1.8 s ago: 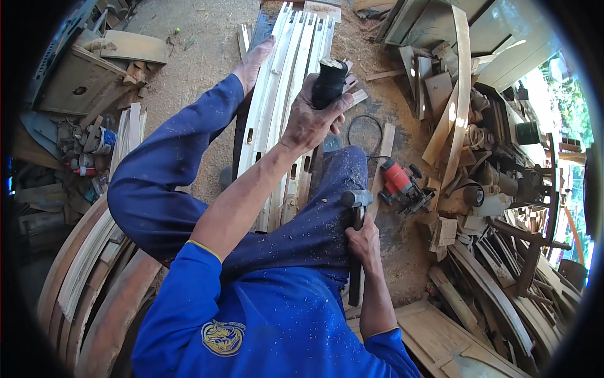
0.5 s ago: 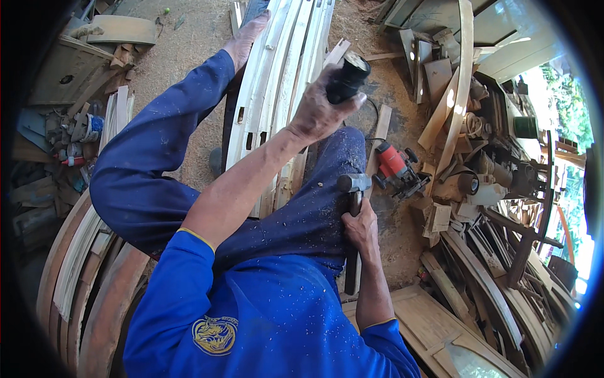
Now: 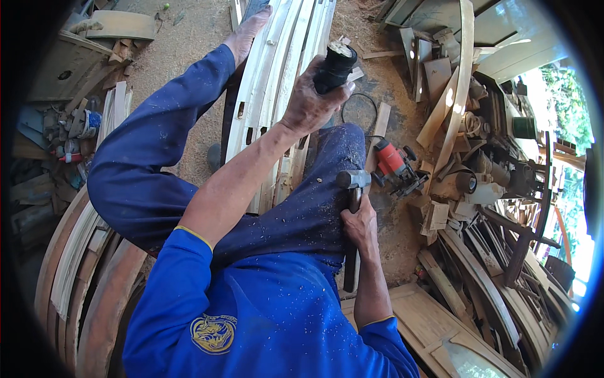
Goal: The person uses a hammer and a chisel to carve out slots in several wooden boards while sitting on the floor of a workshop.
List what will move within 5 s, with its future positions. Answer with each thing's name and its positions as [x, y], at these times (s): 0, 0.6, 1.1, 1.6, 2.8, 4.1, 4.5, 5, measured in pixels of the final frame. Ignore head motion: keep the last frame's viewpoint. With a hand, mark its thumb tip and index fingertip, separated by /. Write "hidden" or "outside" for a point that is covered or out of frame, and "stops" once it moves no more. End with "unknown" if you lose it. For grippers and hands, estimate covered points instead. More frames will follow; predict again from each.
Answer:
chisel with black wrapped handle: [330, 77] [324, 73] [340, 73] [330, 71] [333, 113] [313, 97] [298, 187] [283, 153]
hammer: [354, 206] [355, 206] [354, 206] [355, 205] [521, 213] [383, 196] [363, 213] [357, 143]
left hand: [356, 89]/[346, 71] [351, 83]/[341, 69] [362, 88]/[356, 71] [356, 83]/[349, 66] [356, 125]/[349, 98] [334, 133]/[335, 110] [299, 230]/[309, 227] [281, 207]/[286, 212]
right hand: [348, 209]/[359, 206] [349, 209]/[359, 207] [349, 209]/[358, 206] [349, 209]/[358, 205] [492, 173]/[499, 169] [374, 191]/[386, 174] [342, 222]/[353, 213] [327, 153]/[336, 144]

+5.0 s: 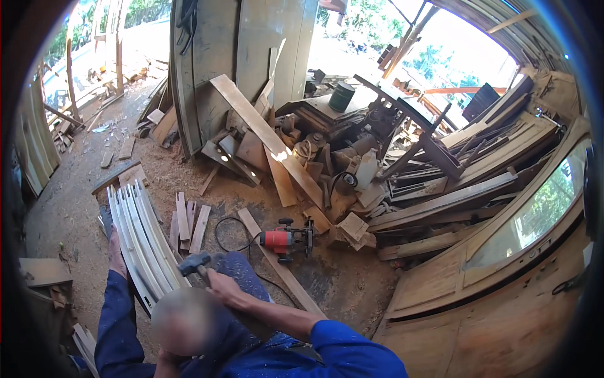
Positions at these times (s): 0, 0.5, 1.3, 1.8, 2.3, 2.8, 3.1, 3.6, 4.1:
chisel with black wrapped handle: [174, 310] [137, 292] [169, 305] [169, 305] [168, 300] [168, 301] [165, 301] [135, 361] outside
hammer: [204, 271] [190, 286] [182, 292] [182, 292] [185, 287] [185, 291] [181, 292] [201, 285] [264, 319]
long flat wooden plank: [281, 268] [281, 268] [285, 273] [273, 271] [270, 280] [254, 255] [239, 253] stops
left hand: [198, 337]/[197, 337] [166, 315]/[165, 305] [179, 319]/[186, 303] [189, 318]/[186, 305] [183, 316]/[188, 298] [187, 308]/[193, 291] [189, 300]/[192, 286] [164, 364]/[162, 357] outside
right hand: [208, 288]/[210, 278] [198, 264]/[199, 259] [293, 288]/[300, 277] [283, 296]/[290, 287] [281, 306]/[294, 299] [287, 297]/[294, 288] [223, 268]/[221, 259] [201, 291]/[201, 279] [269, 328]/[261, 308]

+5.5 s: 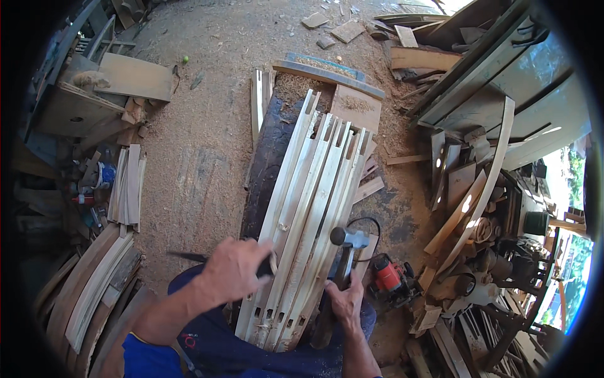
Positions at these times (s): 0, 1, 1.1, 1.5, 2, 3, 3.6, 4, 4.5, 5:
hammer: [342, 269] [336, 252] [328, 249] [321, 248] hidden hidden hidden hidden hidden hidden
curved slotted board: [340, 219] [340, 219] [340, 219] [340, 219] [330, 245] [317, 261] [323, 268] stops
curved slotted board: [327, 217] [327, 217] [327, 217] [327, 217] [327, 217] [327, 217] [313, 233] [306, 241] [304, 251] [302, 247]
left hand: [273, 273]/[270, 251] [313, 272]/[308, 239] [311, 274]/[306, 241] [313, 270]/[311, 241] [300, 253]/[280, 228] [288, 259]/[257, 236] [291, 261]/[260, 236] [287, 260]/[257, 236] [277, 254]/[259, 235] [274, 256]/[247, 227]
right hand: [331, 283]/[342, 274] [331, 257]/[337, 256] [324, 252]/[332, 251] [331, 240]/[336, 239] [302, 278]/[331, 262] [303, 294]/[322, 278] [292, 295]/[310, 274] [301, 297]/[309, 283] [266, 308]/[290, 288] [281, 302]/[296, 280]

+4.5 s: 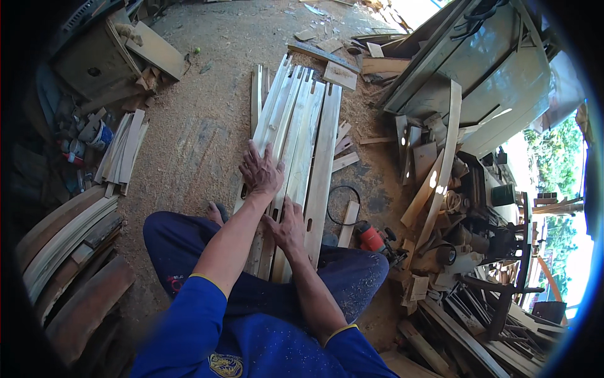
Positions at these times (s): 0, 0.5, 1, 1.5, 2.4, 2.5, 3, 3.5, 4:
curved slotted board: [288, 156] [288, 156] [288, 156] [280, 167] stops
curved slotted board: [279, 142] [279, 142] [279, 142] [279, 142] [279, 142] [263, 162] [265, 160] [265, 160] hidden
pair of curved wooden boards: [264, 137] [264, 137] [264, 137] [264, 137] [245, 149] [245, 147] [203, 157] [225, 144] [260, 162]
left hand: [281, 164]/[268, 145] [278, 168]/[259, 139] [282, 160]/[262, 138] [273, 160]/[252, 134] [259, 151]/[241, 136] [253, 149]/[237, 134] [206, 142]/[198, 135] [223, 125]/[220, 117] [270, 139]/[264, 132]
right hand: [268, 219]/[291, 198] [281, 218]/[295, 197] [278, 216]/[289, 207] [260, 219]/[270, 207] [251, 217]/[269, 198] [241, 220]/[260, 198] [227, 210]/[247, 193] [313, 220]/[331, 211] [311, 226]/[324, 211]

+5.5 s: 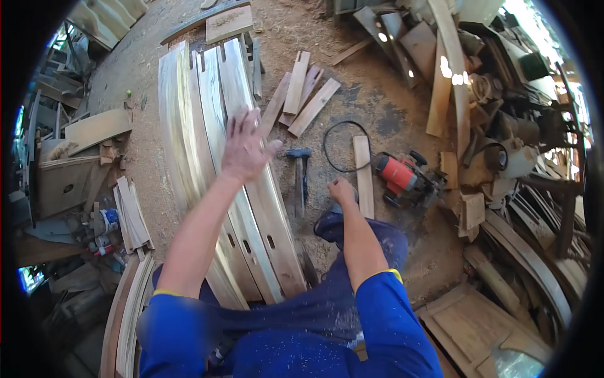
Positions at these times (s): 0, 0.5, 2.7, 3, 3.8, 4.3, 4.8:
hammer: [300, 177] [301, 169] [354, 314] [351, 313] [344, 313] stops
left hand: [280, 147]/[267, 132] [276, 147]/[268, 141] [224, 260]/[200, 207] [218, 258]/[212, 228] [218, 255]/[222, 234] [217, 246]/[221, 231] [228, 250]/[230, 221]
right hand: [322, 185]/[328, 183] [296, 184]/[311, 171] [356, 307]/[356, 293] stops

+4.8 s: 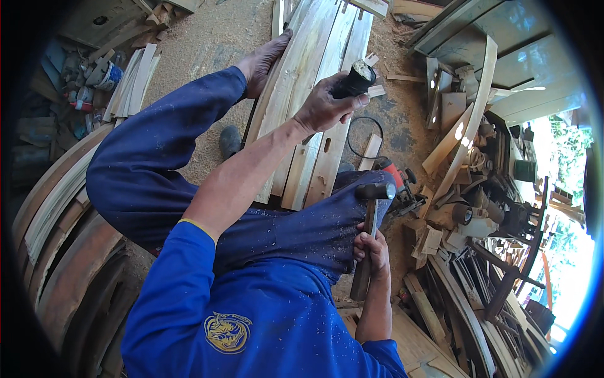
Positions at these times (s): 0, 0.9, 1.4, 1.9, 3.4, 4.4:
chisel with black wrapped handle: [347, 88] [332, 122] [319, 117] hidden [347, 58] [333, 66]
hammer: [370, 227] [412, 123] [436, 129] [365, 118] [353, 222] [350, 215]
left hand: [368, 102]/[367, 91] [352, 136]/[354, 115] [338, 134]/[340, 116] [329, 120]/[331, 108] [362, 86]/[358, 67] [360, 70]/[348, 74]
right hand: [365, 233]/[362, 227] [423, 127]/[433, 117] [412, 143]/[439, 122] [376, 141]/[385, 129] [346, 227]/[355, 228] [347, 224]/[356, 223]

